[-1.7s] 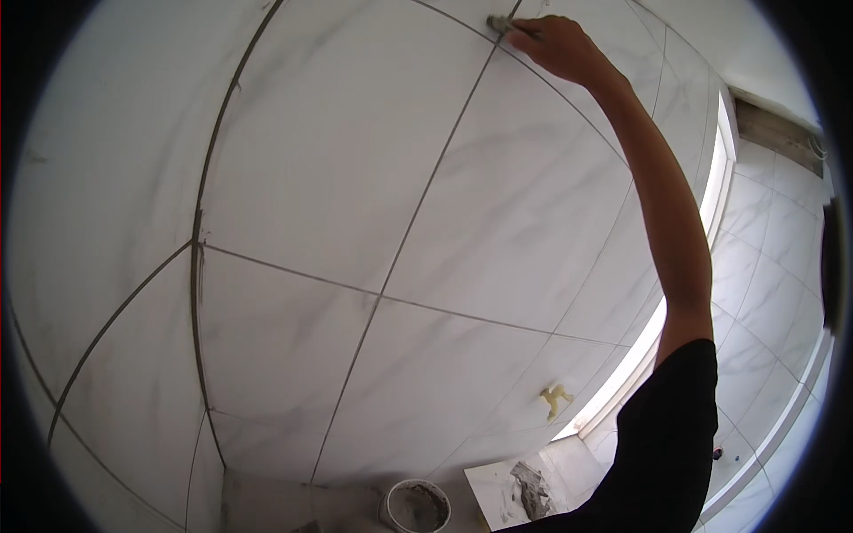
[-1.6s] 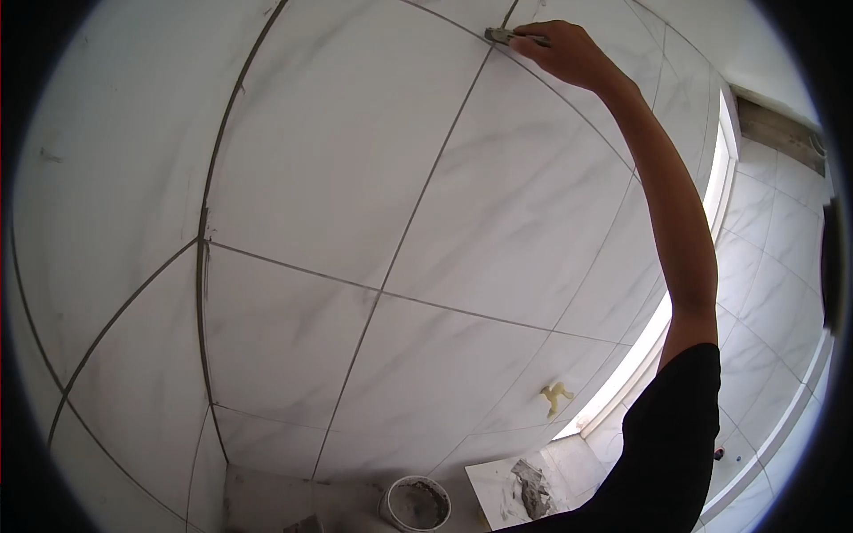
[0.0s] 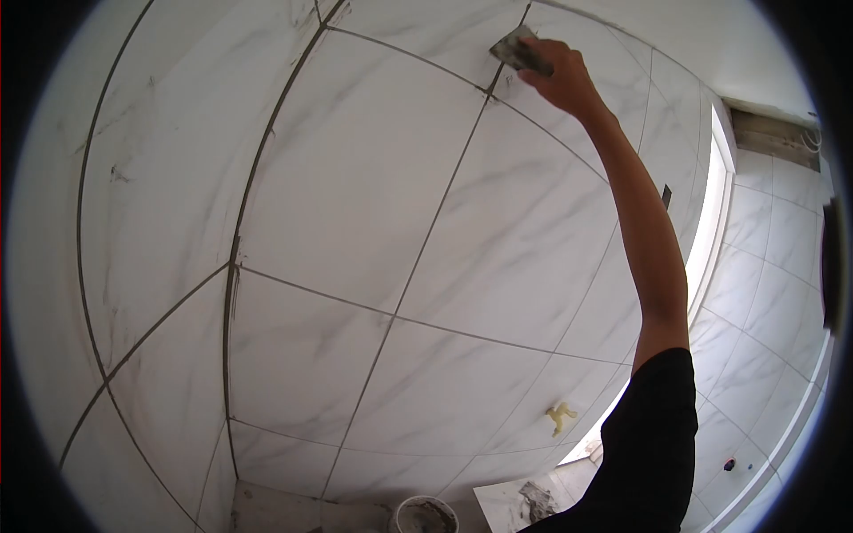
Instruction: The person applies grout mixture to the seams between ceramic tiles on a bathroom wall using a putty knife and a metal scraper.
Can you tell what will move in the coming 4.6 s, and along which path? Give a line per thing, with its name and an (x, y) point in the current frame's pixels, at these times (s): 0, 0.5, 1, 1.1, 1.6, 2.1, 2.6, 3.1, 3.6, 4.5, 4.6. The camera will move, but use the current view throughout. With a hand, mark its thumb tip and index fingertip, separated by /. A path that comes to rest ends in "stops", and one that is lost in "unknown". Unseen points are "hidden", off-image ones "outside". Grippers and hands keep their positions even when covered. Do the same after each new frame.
dark rectangular grout scraper: hidden hidden (533, 18) (526, 23) (477, 64) (460, 71) (427, 57) (454, 79) (390, 47) (355, 23) (340, 26)

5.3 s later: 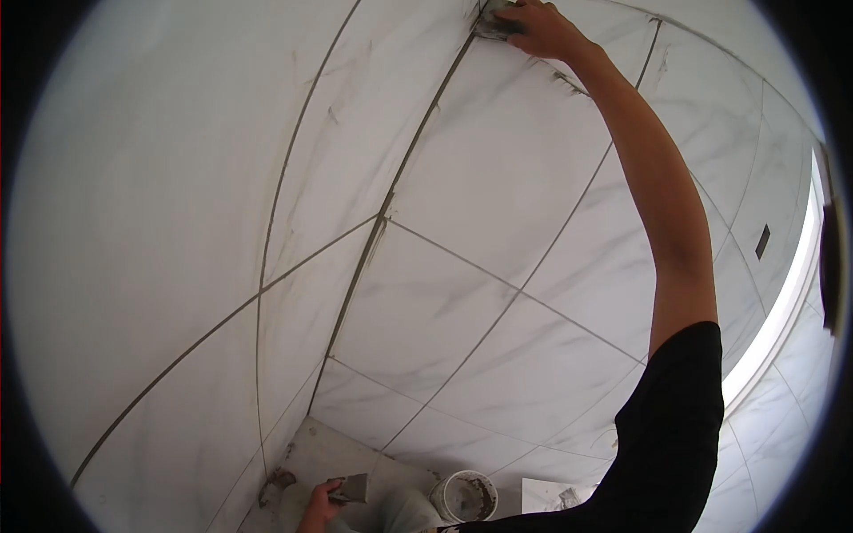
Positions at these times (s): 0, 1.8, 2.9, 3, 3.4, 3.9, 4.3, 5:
dark rectangular grout scraper: (496, 20) (537, 57) (505, 15) (503, 21) (541, 103) (633, 127) (637, 107) (617, 178)
right hand: (515, 38)/(499, 18) (561, 58)/(542, 43) outside/(506, 8) (517, 3)/(502, 20) (556, 108)/(529, 112) (642, 152)/(632, 122) (639, 107)/(649, 105) (616, 208)/(620, 178)

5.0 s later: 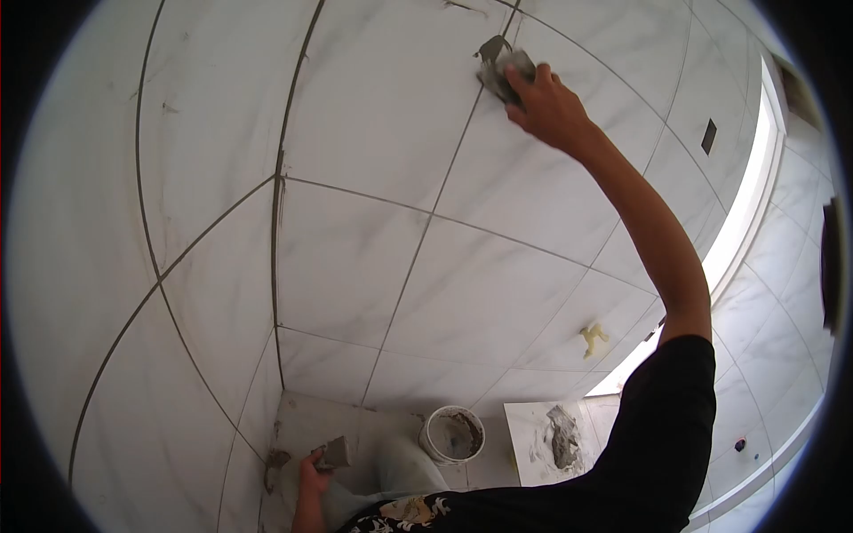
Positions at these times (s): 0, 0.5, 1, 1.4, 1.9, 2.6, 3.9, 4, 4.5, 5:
wide putty knife loaded with grey grout: (331, 456) (331, 455) (333, 454) (332, 454) (334, 455) (370, 391) (375, 322) (377, 325) (367, 330) (361, 337)
dark rectangular grout scraper: (508, 77) (484, 68) (501, 119) (490, 49) (483, 120) (450, 253) (467, 193) (464, 154) (477, 104) (455, 213)
left hand: (318, 450)/(320, 446) (316, 450)/(321, 446) (318, 451)/(322, 447) (317, 451)/(321, 447) (319, 450)/(323, 446) (347, 385)/(356, 380) (338, 312)/(352, 300) (340, 315)/(355, 306) (331, 322)/(347, 313) (328, 331)/(339, 316)
right hand: (512, 108)/(512, 77) (473, 88)/(493, 62) (505, 144)/(501, 105) (481, 69)/(502, 47) (499, 152)/(485, 118) (462, 281)/(452, 234) (489, 220)/(461, 188) (480, 182)/(456, 149) (468, 130)/(489, 97) (463, 247)/(450, 209)

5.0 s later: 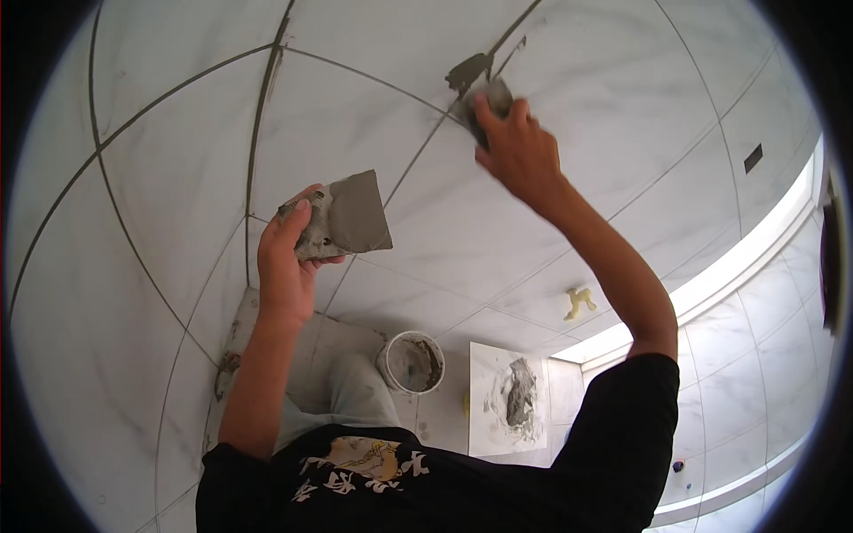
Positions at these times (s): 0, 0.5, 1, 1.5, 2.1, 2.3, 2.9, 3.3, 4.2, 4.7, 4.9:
wide putty knife loaded with grey grout: (341, 217) (340, 224) (326, 236) (335, 242) (328, 243) (330, 249) (321, 250) (318, 249) (314, 260) stops
dark rectangular grout scraper: (486, 108) (468, 90) (475, 127) (436, 133) outside (455, 96) (393, 74) (388, 6) (341, 25) (399, 59) (441, 78)
left hand: (303, 201)/(320, 189) (303, 211)/(321, 198) (291, 222)/(306, 208) (298, 235)/(310, 218) (290, 239)/(306, 220) (292, 244)/(307, 225) (287, 244)/(296, 228) (284, 246)/(293, 228) (282, 258)/(292, 240) stops
right hand: (485, 149)/(481, 102) (445, 117)/(478, 73) (471, 152)/(481, 104) (419, 157)/(447, 125) outside (433, 121)/(466, 88) (392, 105)/(407, 59) outside/(380, 4) (357, 47)/(340, 21) (411, 78)/(414, 65) (455, 98)/(446, 74)

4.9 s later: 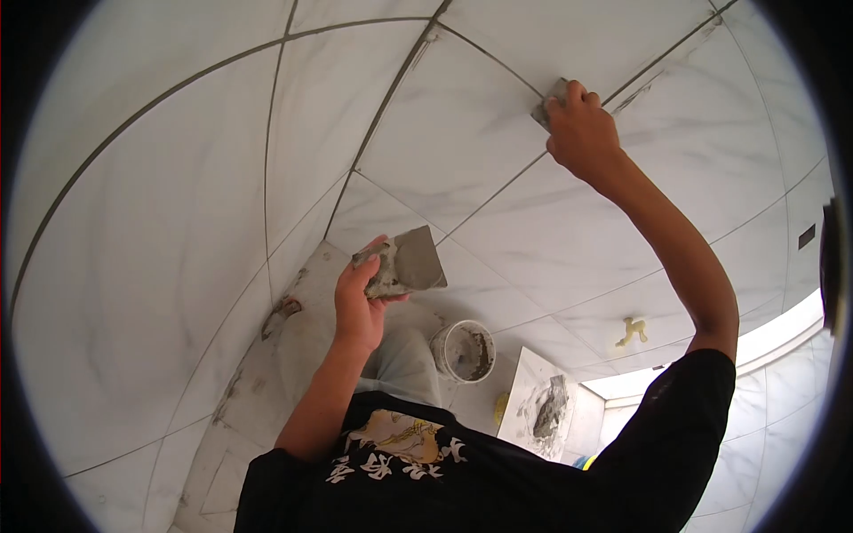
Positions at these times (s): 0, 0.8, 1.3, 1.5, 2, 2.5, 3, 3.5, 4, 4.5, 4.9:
wide putty knife loaded with grey grout: (403, 264) (402, 263) (402, 266) (405, 268) (398, 266) (400, 265) (396, 265) (373, 240) (364, 261) (351, 297) (328, 293)
dark rectangular grout scraper: (554, 105) (464, 22) (480, 65) (533, 89) (480, 26) (446, 56) (476, 28) (432, 192) (637, 64) hidden hidden
left hand: (374, 257)/(385, 239) (373, 255)/(389, 238) (374, 259)/(385, 242) (378, 259)/(390, 244) (371, 260)/(382, 244) (371, 260)/(382, 243) (370, 262)/(378, 245) (342, 245)/(352, 236) (324, 274)/(339, 250) (315, 307)/(331, 290) (293, 303)/(309, 284)
right hand: (565, 130)/(560, 102) (497, 49)/(483, 36) (506, 93)/(491, 69) (547, 115)/(542, 97) (488, 50)/(492, 15) (459, 79)/(455, 47) (481, 54)/(485, 24) (456, 210)/(429, 183) (638, 93)/(653, 46) unknown

